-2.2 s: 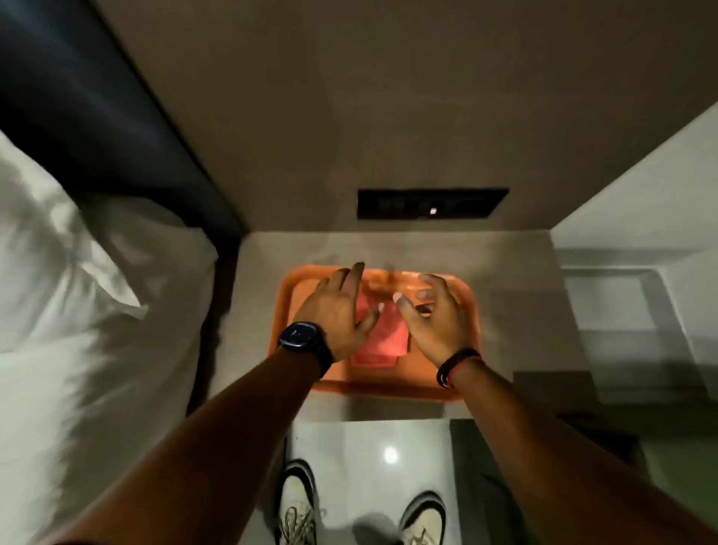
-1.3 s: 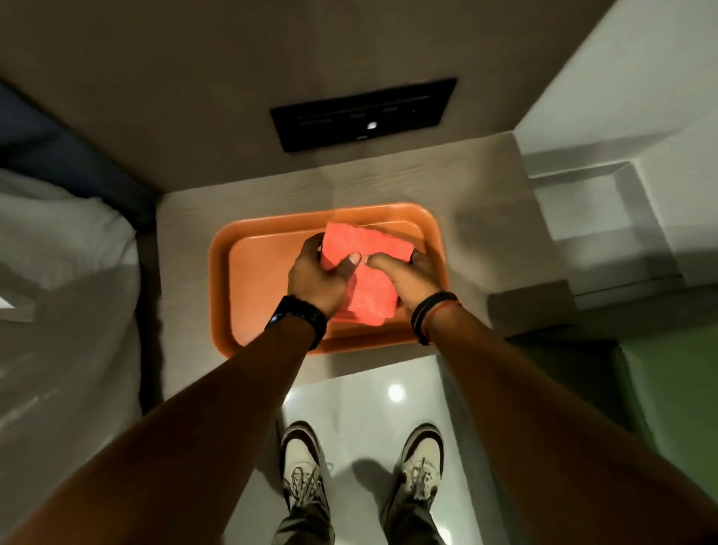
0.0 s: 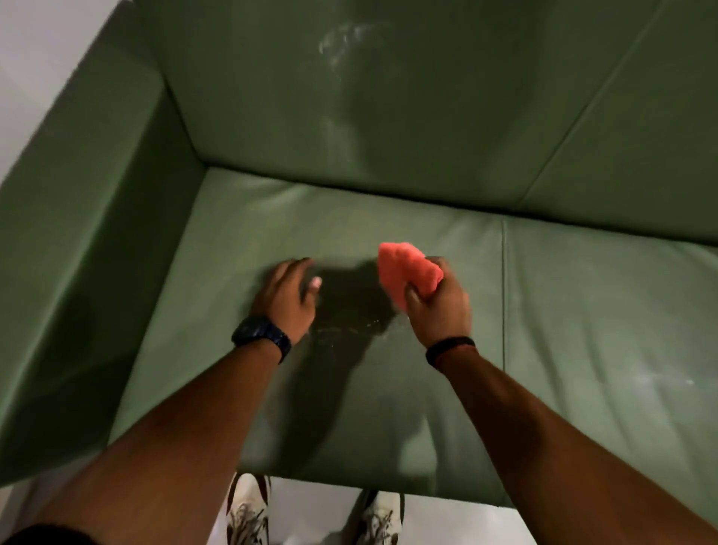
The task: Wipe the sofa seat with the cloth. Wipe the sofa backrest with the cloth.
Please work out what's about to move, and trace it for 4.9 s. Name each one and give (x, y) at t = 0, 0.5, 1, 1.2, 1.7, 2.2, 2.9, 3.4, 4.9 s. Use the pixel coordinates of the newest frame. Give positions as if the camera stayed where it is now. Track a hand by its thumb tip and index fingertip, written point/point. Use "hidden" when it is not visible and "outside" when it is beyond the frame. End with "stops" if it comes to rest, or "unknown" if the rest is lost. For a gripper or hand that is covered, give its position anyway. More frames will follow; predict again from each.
coral red cloth: (406, 274) (331, 334) (363, 318) (334, 322) (358, 331) (393, 319) (363, 321) (349, 343) (381, 57)
left hand: (313, 278)/(307, 258) (265, 310)/(260, 279) (268, 310)/(260, 282) (269, 309)/(261, 280) (268, 309)/(260, 281) (270, 310)/(261, 281) (270, 310)/(260, 281) (292, 312)/(271, 276) outside
right hand: (409, 288)/(412, 266) (319, 371)/(310, 337) (352, 344)/(341, 314) (319, 351)/(308, 320) (356, 363)/(340, 334) (368, 348)/(361, 314) (344, 350)/(334, 317) (343, 391)/(323, 351) (356, 87)/(345, 43)

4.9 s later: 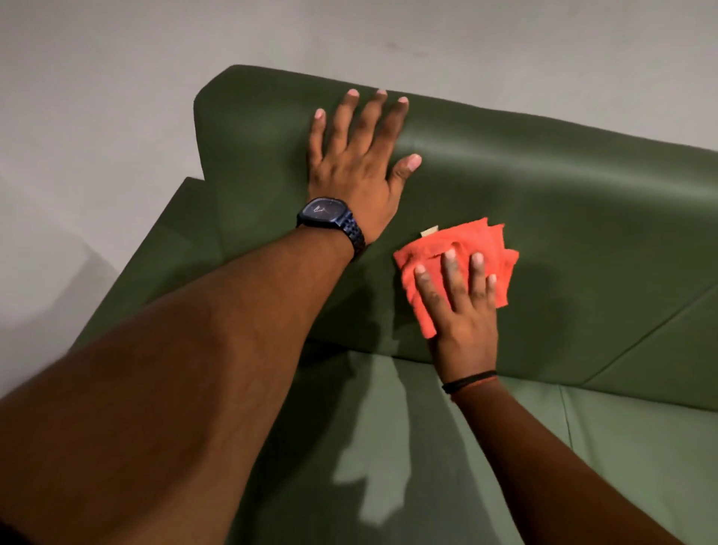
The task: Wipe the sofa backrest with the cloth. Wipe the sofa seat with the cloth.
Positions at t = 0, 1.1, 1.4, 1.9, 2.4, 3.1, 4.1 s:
coral red cloth: (455, 270) (452, 243) (432, 254) (436, 239) (432, 279) outside outside
left hand: (409, 153)/(396, 99) (409, 152)/(397, 98) (410, 151)/(398, 96) (410, 152)/(398, 96) (417, 154)/(404, 101) outside/(709, 352) outside
right hand: (432, 300)/(426, 264) (434, 272)/(416, 248) (423, 277)/(401, 259) (415, 272)/(396, 244) (424, 308)/(402, 292) outside outside

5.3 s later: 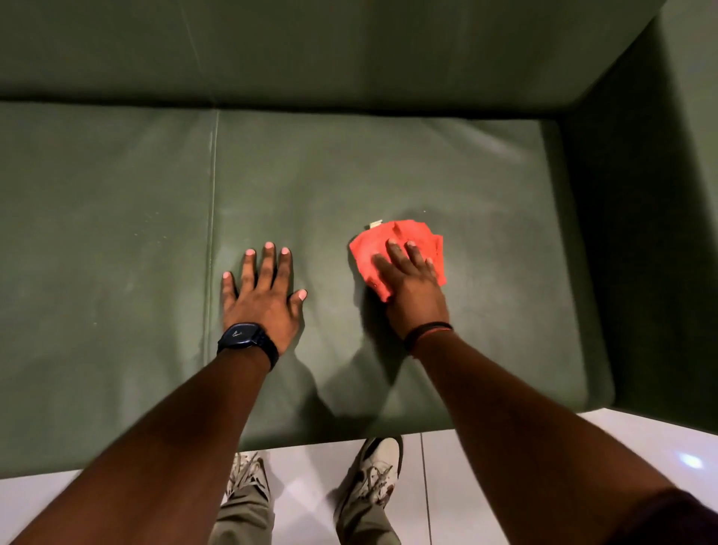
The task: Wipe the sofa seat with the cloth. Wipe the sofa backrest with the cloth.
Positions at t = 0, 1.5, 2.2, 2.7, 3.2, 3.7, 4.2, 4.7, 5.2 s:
coral red cloth: (397, 255) (435, 251) (391, 210) (375, 235) (350, 251) outside outside outside outside
left hand: (296, 288)/(282, 247) (299, 288)/(283, 247) (298, 288)/(282, 247) (300, 282)/(284, 241) (296, 276)/(287, 237) outside outside outside outside
right hand: (388, 286)/(377, 252) (418, 275)/(410, 239) (380, 238)/(363, 208) (372, 263)/(355, 234) (341, 287)/(323, 249) outside outside outside outside

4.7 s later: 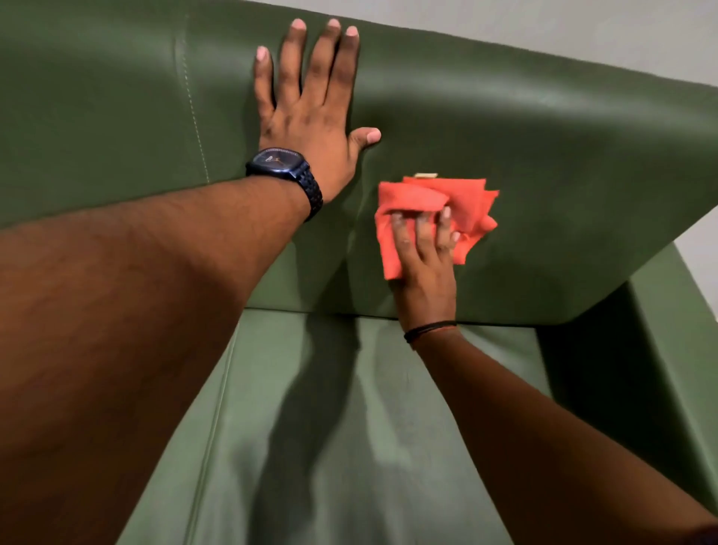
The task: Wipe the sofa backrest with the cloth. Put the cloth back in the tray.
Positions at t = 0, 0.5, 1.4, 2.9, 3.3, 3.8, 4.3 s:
coral red cloth: (433, 220) (454, 217) (456, 213) hidden hidden hidden hidden
right hand: (408, 259)/(401, 215) (441, 252)/(420, 220) (443, 249)/(420, 217) unknown

